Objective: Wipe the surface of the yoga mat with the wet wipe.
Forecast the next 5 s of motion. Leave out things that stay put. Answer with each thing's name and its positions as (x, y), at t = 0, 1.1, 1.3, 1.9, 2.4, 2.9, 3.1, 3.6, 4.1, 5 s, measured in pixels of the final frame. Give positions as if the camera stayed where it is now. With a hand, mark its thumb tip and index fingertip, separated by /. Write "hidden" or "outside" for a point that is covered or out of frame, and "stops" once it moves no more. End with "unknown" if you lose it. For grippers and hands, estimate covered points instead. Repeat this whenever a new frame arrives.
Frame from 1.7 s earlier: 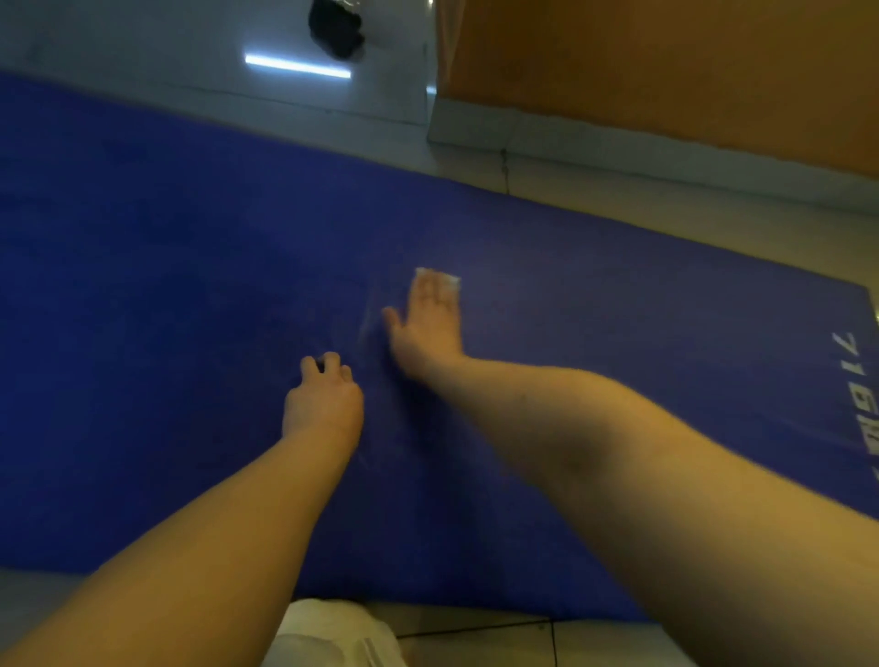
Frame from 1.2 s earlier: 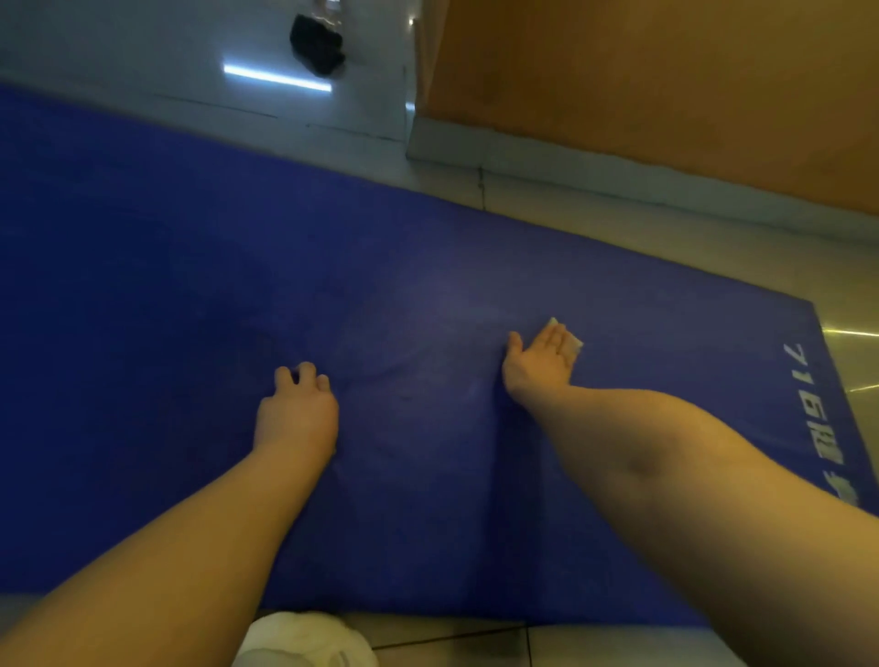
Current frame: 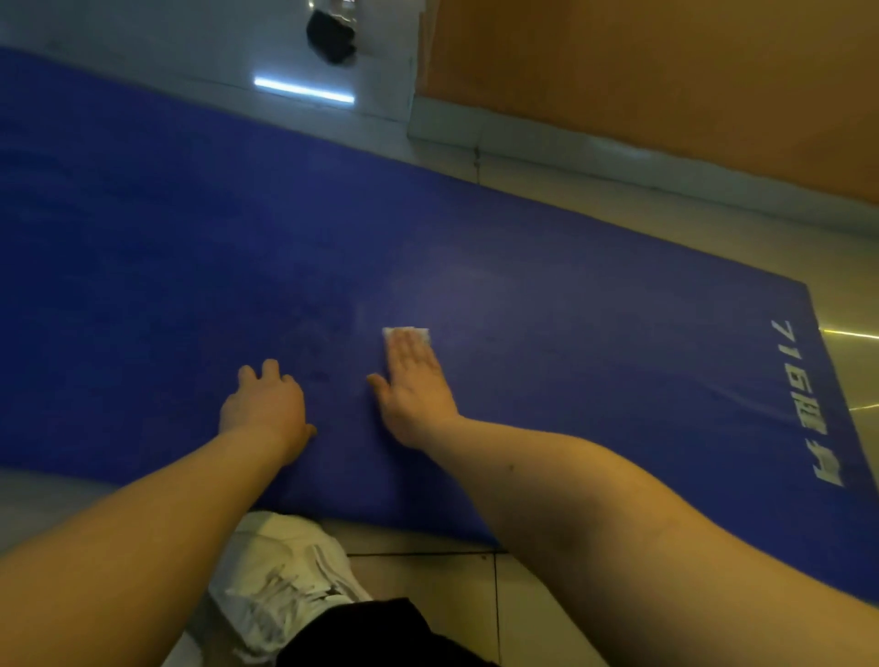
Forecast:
white wet wipe: (407, 340) (531, 378) (441, 359) (504, 384) (503, 389) (387, 386) (505, 415) (360, 400) (379, 411) (276, 438)
left hand: (316, 421)/(282, 386) (306, 420)/(290, 401) (305, 415)/(291, 395) (301, 416)/(288, 395) (309, 423)/(288, 404) (312, 421)/(289, 400) (316, 424)/(283, 395) (312, 425)/(279, 374) (244, 448)/(240, 426) (210, 457)/(218, 439)
right hand: (375, 375)/(398, 332) (475, 373)/(526, 369) (386, 378)/(436, 357) (446, 386)/(496, 375) (459, 416)/(496, 384) (346, 431)/(376, 381) (461, 447)/(498, 409) (311, 451)/(344, 399) (360, 453)/(376, 394) (256, 510)/(276, 428)

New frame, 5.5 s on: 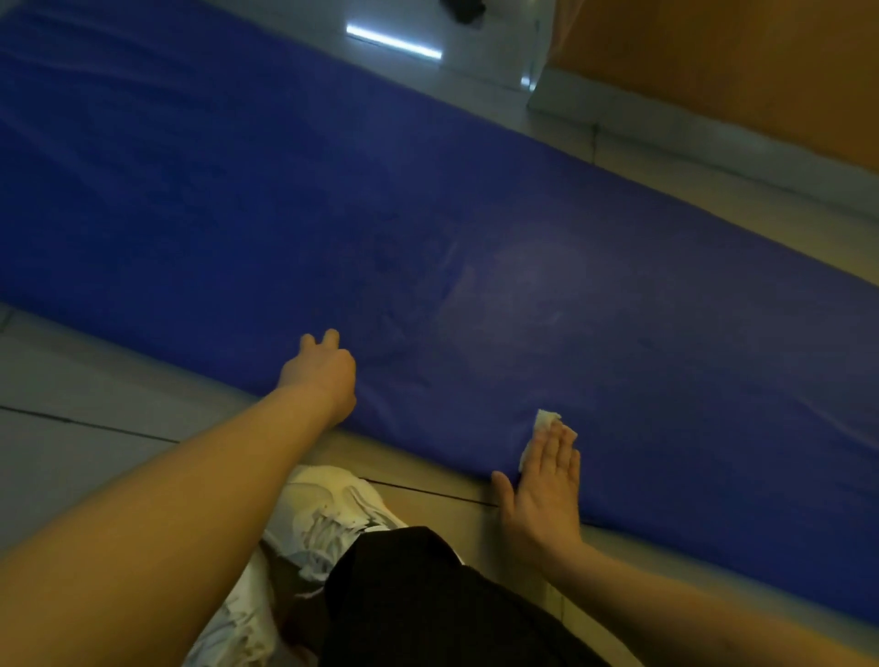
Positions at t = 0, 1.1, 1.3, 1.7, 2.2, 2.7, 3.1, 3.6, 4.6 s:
white wet wipe: (547, 429) (323, 356) (275, 339) (507, 354) (337, 281) (435, 281) (422, 260) (531, 264) (470, 217)
left hand: (337, 381)/(340, 371) (257, 366)/(249, 351) (238, 346)/(247, 331) (273, 330)/(266, 287) (277, 309)/(273, 292) (286, 325)/(318, 298) (287, 309)/(296, 242) stops
right hand: (495, 467)/(548, 423) (297, 416)/(316, 351) (253, 400)/(272, 338) (469, 384)/(515, 345) (291, 332)/(332, 277) (393, 315)/(440, 275) (365, 290)/(415, 256) (484, 279)/(533, 263) (424, 235)/(469, 218)

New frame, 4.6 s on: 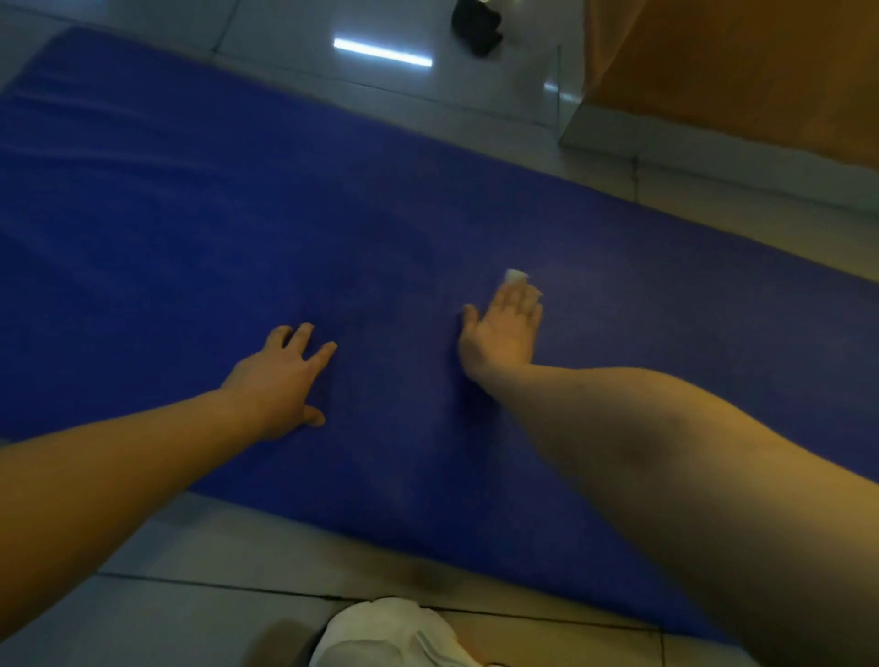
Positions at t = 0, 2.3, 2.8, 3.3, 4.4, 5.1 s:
white wet wipe: (519, 283) hidden hidden (585, 288) (588, 230) (557, 191)
left hand: (325, 415)/(334, 333) (352, 426)/(351, 377) unknown

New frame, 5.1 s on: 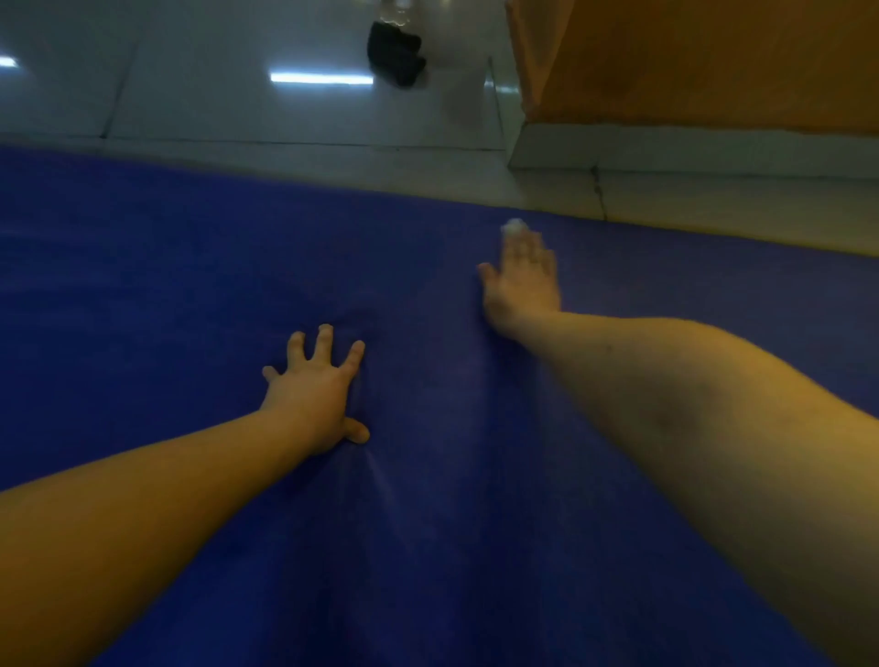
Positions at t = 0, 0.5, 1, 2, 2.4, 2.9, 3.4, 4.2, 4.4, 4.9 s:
white wet wipe: (515, 228) (367, 212) (526, 211) (381, 303) (542, 289) (400, 387) (424, 382) (302, 497) (363, 408) (300, 578)
left hand: (371, 434)/(358, 337) (369, 433)/(357, 334) (370, 432)/(359, 332) (370, 434)/(358, 332) (366, 433)/(346, 343) (300, 496)/(307, 419) (253, 580)/(268, 499) (239, 606)/(268, 502) (244, 592)/(270, 503) (249, 580)/(259, 523)
right hand: (487, 265)/(516, 228) (344, 256)/(370, 213) (481, 234)/(527, 215) (375, 363)/(385, 307) (500, 335)/(539, 291) (379, 459)/(392, 398) (385, 456)/(415, 383) (290, 600)/(293, 512) (357, 488)/(351, 411) outside/(285, 607)

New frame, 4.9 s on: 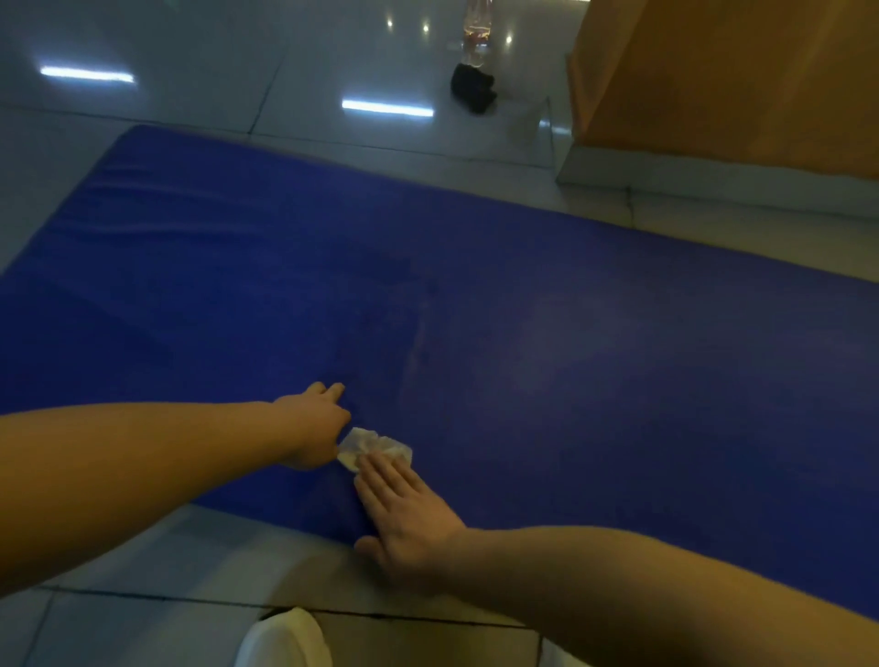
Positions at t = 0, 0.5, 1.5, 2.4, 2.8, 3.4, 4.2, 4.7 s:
white wet wipe: (372, 450) (455, 348) (542, 505) (592, 576) (668, 583) (714, 602) (454, 534) (443, 529)
left hand: (337, 443)/(342, 413) (320, 443)/(344, 410) (311, 554)/(331, 505) (324, 510)/(340, 466) (337, 517)/(353, 476) (379, 518)/(394, 481) (358, 508)/(370, 469) (319, 507)/(329, 476)
right hand: (359, 534)/(358, 470) (420, 404)/(448, 352) (466, 533)/(525, 504) (507, 551)/(574, 567) (600, 536)/(659, 574) (635, 527)/(683, 567) (449, 549)/(467, 529) (440, 524)/(457, 528)

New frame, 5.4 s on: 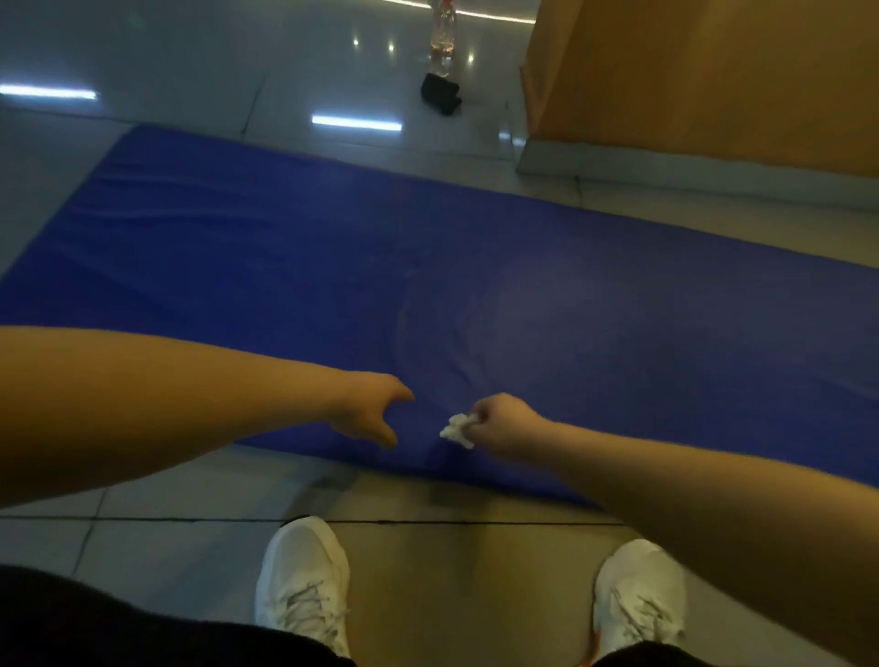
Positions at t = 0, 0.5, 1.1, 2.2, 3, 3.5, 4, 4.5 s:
white wet wipe: (459, 429) (524, 376) (512, 384) (481, 423) (504, 421) (561, 423) (599, 394) (707, 445)
blue yoga mat: (488, 319) (488, 319) (488, 319) (488, 319) (488, 319) (493, 321) (500, 305) (519, 306)
left hand: (399, 440)/(412, 388) (514, 383)/(506, 378) (518, 361)/(510, 369) (475, 409)/(455, 408) (382, 468)/(404, 405) (382, 441)/(405, 397) (335, 413)/(385, 363) (352, 376)/(402, 339)
right hand: (465, 426)/(471, 435) (538, 343)/(537, 361) (522, 366)/(521, 375) (479, 409)/(489, 403) (495, 493)/(492, 428) (571, 486)/(556, 419) (603, 454)/(586, 386) (692, 501)/(696, 445)

